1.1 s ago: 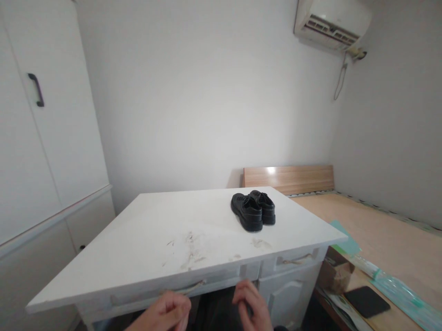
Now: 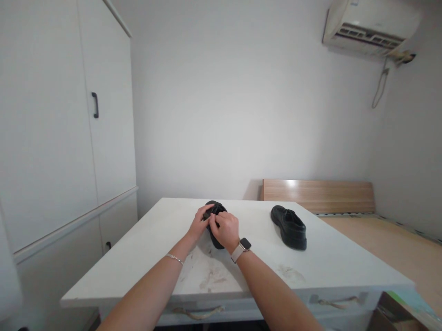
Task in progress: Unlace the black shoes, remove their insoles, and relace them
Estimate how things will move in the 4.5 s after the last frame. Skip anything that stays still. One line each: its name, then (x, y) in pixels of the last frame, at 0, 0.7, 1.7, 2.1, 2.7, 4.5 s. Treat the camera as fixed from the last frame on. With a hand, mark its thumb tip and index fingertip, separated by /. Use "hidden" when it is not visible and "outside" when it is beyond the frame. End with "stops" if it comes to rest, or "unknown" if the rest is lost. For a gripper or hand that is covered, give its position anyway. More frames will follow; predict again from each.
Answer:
black leather shoe: (215, 224) (215, 238) stops
left hand: (213, 217)/(214, 207) (214, 220)/(217, 215) (216, 220)/(219, 215) (215, 219)/(218, 215) (216, 221)/(216, 220) (210, 215)/(210, 227)
right hand: (210, 216)/(212, 228) (217, 223)/(219, 212) (234, 208)/(234, 211) (239, 206)/(229, 212) (223, 216)/(221, 216) unknown

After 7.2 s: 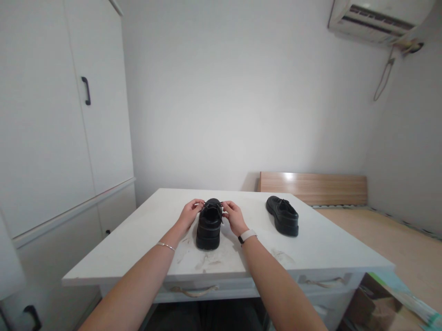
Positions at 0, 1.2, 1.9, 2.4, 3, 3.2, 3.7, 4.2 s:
right hand: (222, 203)/(221, 206) (231, 198)/(227, 205) (222, 203)/(220, 205) stops

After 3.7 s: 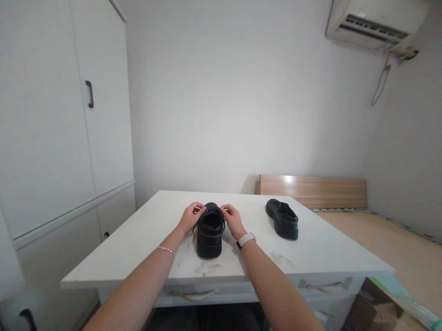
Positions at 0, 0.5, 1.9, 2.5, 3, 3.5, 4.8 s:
left hand: (207, 208)/(205, 209) (204, 206)/(203, 209) (203, 204)/(202, 209) (191, 196)/(192, 201) (203, 205)/(203, 210) (205, 207)/(204, 209) (203, 204)/(201, 208)
right hand: (220, 207)/(219, 210) (221, 207)/(220, 209) (226, 204)/(223, 207) (233, 200)/(229, 207) (220, 207)/(219, 208) (220, 207)/(219, 209) (224, 206)/(223, 207)

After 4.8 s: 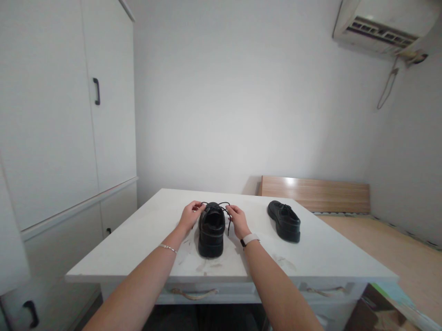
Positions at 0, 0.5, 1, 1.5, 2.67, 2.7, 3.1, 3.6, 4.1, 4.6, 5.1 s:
left hand: (205, 204)/(204, 207) (204, 202)/(203, 209) (198, 198)/(198, 204) (193, 197)/(195, 192) (204, 206)/(204, 208) (205, 206)/(205, 208) (207, 209)/(206, 212) (208, 209)/(207, 212) (210, 210)/(211, 212) (208, 206)/(207, 211) (202, 209)/(199, 207)
right hand: (226, 207)/(225, 207) (228, 205)/(226, 208) (239, 199)/(236, 205) (243, 201)/(241, 197) (223, 208)/(222, 209) (223, 208)/(222, 209) (221, 209)/(220, 210) (223, 208)/(222, 210) (222, 208)/(222, 206) (225, 205)/(223, 207) (234, 204)/(234, 204)

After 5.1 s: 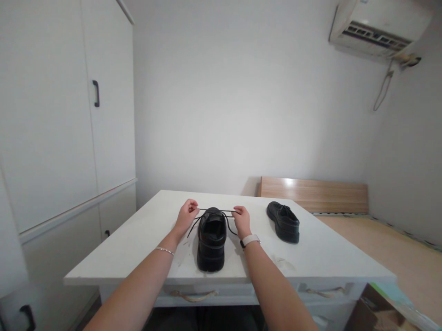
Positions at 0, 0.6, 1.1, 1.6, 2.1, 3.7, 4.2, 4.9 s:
black shoelace: (215, 211) (219, 210) (220, 213) (212, 210) (196, 200) (170, 225) (169, 225) (160, 241)
dark gray insole: hidden hidden hidden hidden hidden hidden (212, 210) (154, 228)
left hand: (201, 210)/(198, 208) (201, 207)/(199, 204) (202, 209)/(198, 212) (192, 198)/(192, 205) (188, 191)/(190, 194) (178, 230)/(179, 223) (178, 229)/(179, 224) (131, 201)/(142, 201)
right hand: (234, 205)/(233, 205) (248, 201)/(241, 204) (238, 202)/(235, 206) (236, 201)/(234, 204) (194, 194)/(193, 194) (192, 222)/(195, 220) (213, 205)/(213, 206) (147, 239)/(145, 227)

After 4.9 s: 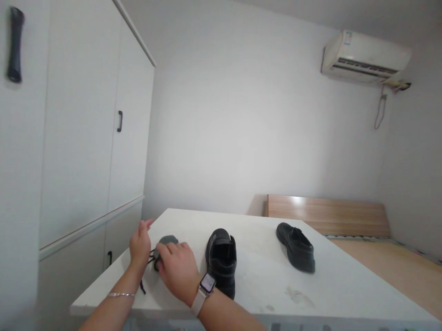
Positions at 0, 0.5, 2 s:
black leather shoe: (222, 264) (217, 266) (176, 223)
dark gray insole: (165, 252) (165, 264) (158, 280)
left hand: (144, 222)/(153, 221) (179, 255)/(180, 239) (169, 243)/(177, 241)
right hand: (158, 264)/(157, 251) (212, 274)/(213, 248) (187, 232)/(188, 219)

